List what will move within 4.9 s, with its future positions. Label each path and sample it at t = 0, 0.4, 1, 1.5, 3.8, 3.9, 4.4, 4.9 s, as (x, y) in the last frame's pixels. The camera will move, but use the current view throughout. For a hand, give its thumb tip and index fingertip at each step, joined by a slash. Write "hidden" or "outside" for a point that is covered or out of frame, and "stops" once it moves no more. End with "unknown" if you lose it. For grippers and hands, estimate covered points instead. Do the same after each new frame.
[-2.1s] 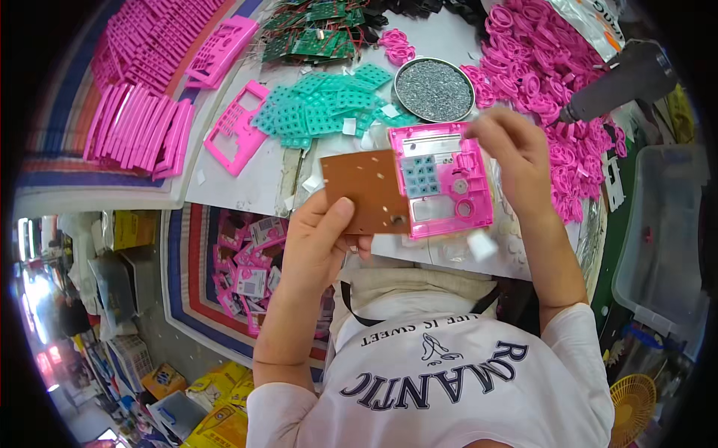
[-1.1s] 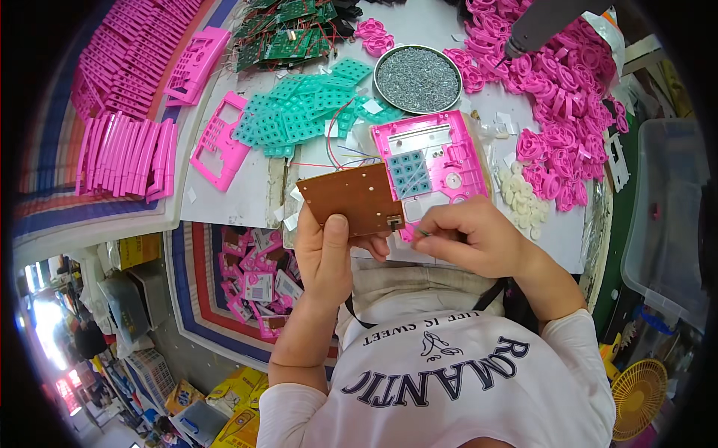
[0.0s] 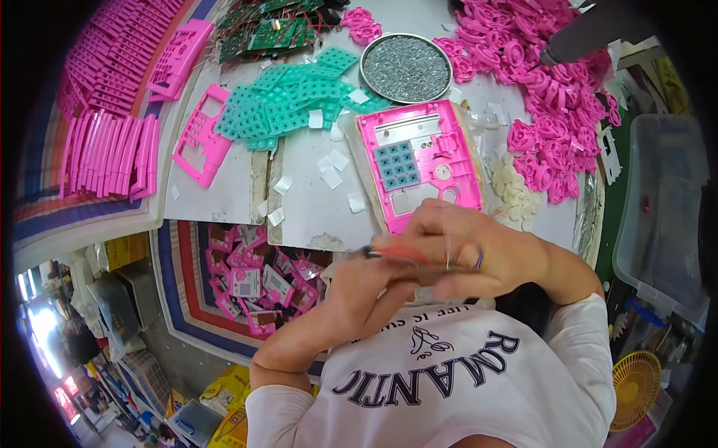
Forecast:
brown circuit board with wires: (409, 264) (426, 175) (406, 168) (398, 160) (400, 162) stops
gray electric screwdriver: (589, 34) (589, 34) (589, 34) (589, 34) (535, 124) (534, 126) (521, 87) (522, 95)
left hand: (410, 287)/(416, 266) (407, 266)/(426, 233) (405, 294)/(408, 253) (402, 243)/(393, 196) (406, 193)/(407, 186) (407, 195)/(408, 187) (405, 190)/(399, 188) (408, 188)/(407, 183)
right hand: (429, 312)/(385, 244) (421, 181)/(410, 161) (398, 168)/(390, 133) (417, 204)/(403, 156) (476, 162)/(454, 122) (471, 169)/(454, 128) (450, 109)/(443, 88) (466, 123)/(447, 91)

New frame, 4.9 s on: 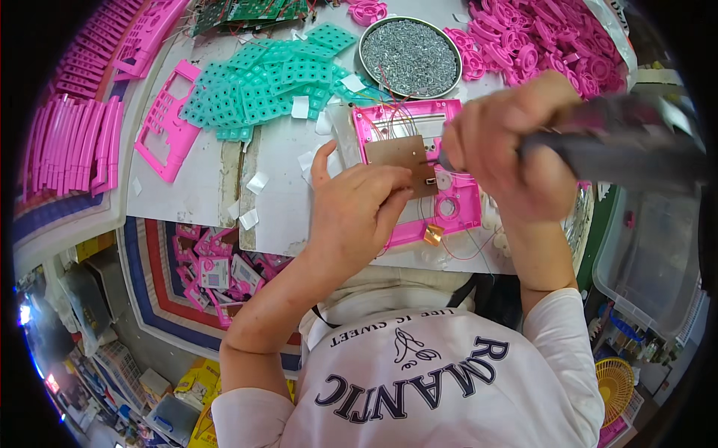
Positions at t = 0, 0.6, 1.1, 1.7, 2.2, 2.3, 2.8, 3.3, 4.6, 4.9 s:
gray electric screwdriver: (595, 148) (601, 182) (572, 194) (590, 198) (592, 198) (590, 199) (549, 112) (524, 83) hidden hidden
left hand: (403, 193)/(403, 188) (420, 187)/(419, 180) (377, 35)/(373, 34) (382, 189)/(381, 180) (386, 207)/(384, 203) (391, 207)/(383, 203) (356, 203)/(331, 160) (399, 240)/(395, 224) (384, 207)/(384, 199) (388, 215)/(388, 206)
right hand: (524, 162)/(496, 108) (567, 208)/(529, 142) (484, 220)/(468, 166) (513, 240)/(485, 179) (539, 262)/(497, 183) (527, 260)/(487, 182) (399, 136)/(403, 115) (387, 140)/(382, 112) (412, 208)/(402, 199) (417, 210)/(411, 202)

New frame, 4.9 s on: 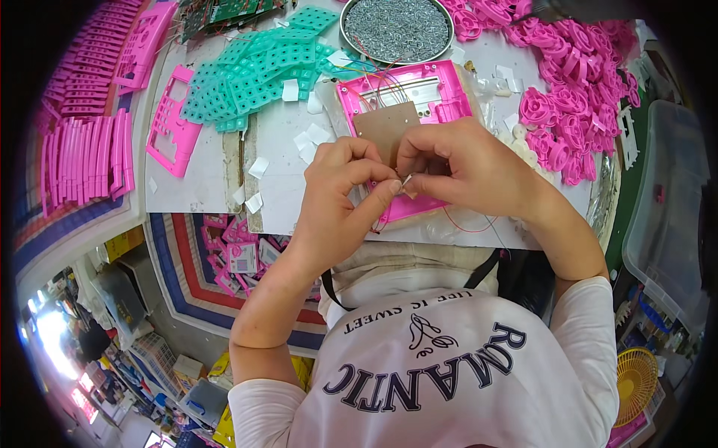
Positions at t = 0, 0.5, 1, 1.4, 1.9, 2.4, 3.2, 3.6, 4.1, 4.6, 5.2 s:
small white backing paper: hidden hidden hidden hidden hidden hidden hidden hidden (243, 76) (236, 56) (236, 56)
left hand: (388, 190)/(388, 180) (393, 194)/(391, 182) (399, 190)/(396, 180) (387, 192)/(390, 180) (392, 191)/(390, 183) (406, 191)/(410, 181) (393, 174)/(406, 155) (391, 182)/(400, 168) (344, 173)/(309, 143) (333, 139)/(341, 159) (353, 137)/(376, 158)
right hand: (417, 182)/(409, 174) (417, 181)/(409, 172) (420, 181)/(419, 170) (420, 177)/(422, 171) (420, 180)/(419, 170) (431, 200)/(429, 180) (427, 204)/(415, 185) (419, 204)/(408, 188) (435, 215)/(408, 192) (411, 212)/(398, 183) (427, 222)/(395, 182)

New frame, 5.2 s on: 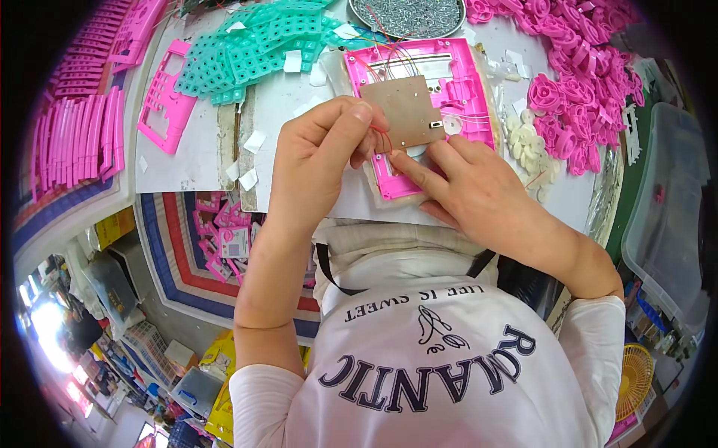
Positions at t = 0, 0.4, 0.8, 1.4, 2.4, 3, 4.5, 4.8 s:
left hand: (360, 106)/(383, 131) (371, 124)/(396, 151) (412, 187)/(419, 165) (392, 214)/(404, 169) (432, 160)/(449, 144) (450, 210)/(470, 182) (381, 99)/(399, 65) (375, 92)/(387, 67)
right hand: (431, 204)/(400, 159) (431, 196)/(411, 171) (439, 172)/(438, 134) (439, 218)/(431, 199) (486, 177)/(486, 168) (485, 182)/(481, 166) (420, 78)/(428, 69) (416, 125)/(412, 113)

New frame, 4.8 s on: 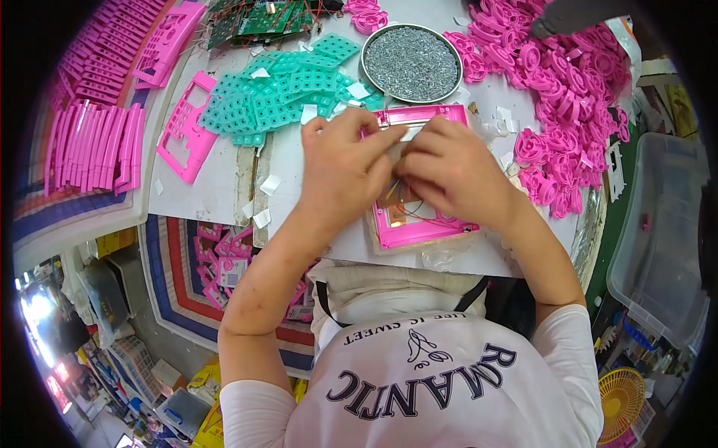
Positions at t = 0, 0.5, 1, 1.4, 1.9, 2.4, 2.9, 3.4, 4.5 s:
left hand: (379, 150)/(391, 127) (397, 110)/(398, 105) (409, 143)/(416, 136) (398, 139)/(407, 135) (420, 141)/(419, 140) (422, 156)/(420, 151) (431, 161)/(425, 152) (416, 126)/(405, 119) (416, 95)/(403, 89)
right hand: (413, 180)/(411, 171) (436, 126)/(422, 103) (431, 126)/(430, 113) (437, 155)/(439, 146) (446, 184)/(450, 176) (445, 179)/(451, 173) (448, 185)/(447, 174) (445, 156)/(439, 141) (440, 184)/(433, 145)

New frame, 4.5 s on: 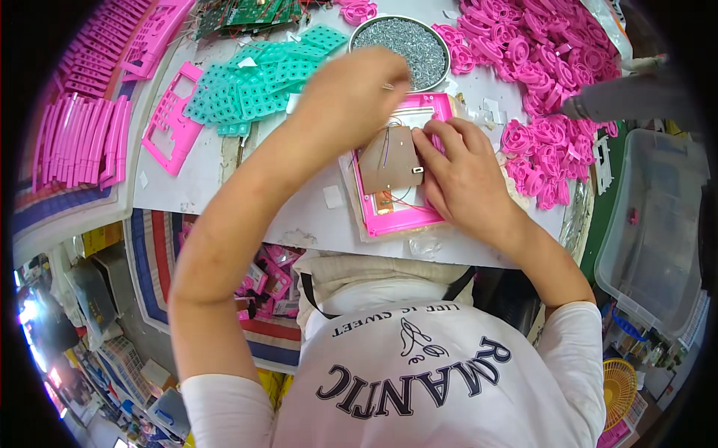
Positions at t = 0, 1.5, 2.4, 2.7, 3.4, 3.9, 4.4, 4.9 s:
black plastic battery compartment: hidden hidden hidden outside (413, 163) (420, 151) (412, 140) (418, 137)
left hand: (404, 83)/(392, 78) (392, 128)/(396, 117) (382, 141)/(382, 130) (386, 166)/(390, 157) (369, 134)/(369, 124) (382, 133)/(384, 124) stops
right hand: (427, 173)/(420, 134) (406, 126)/(407, 111) (403, 24)/outside outside (402, 175)/(399, 129) (433, 172)/(424, 128) (434, 164)/(426, 116) (431, 155)/(420, 114)

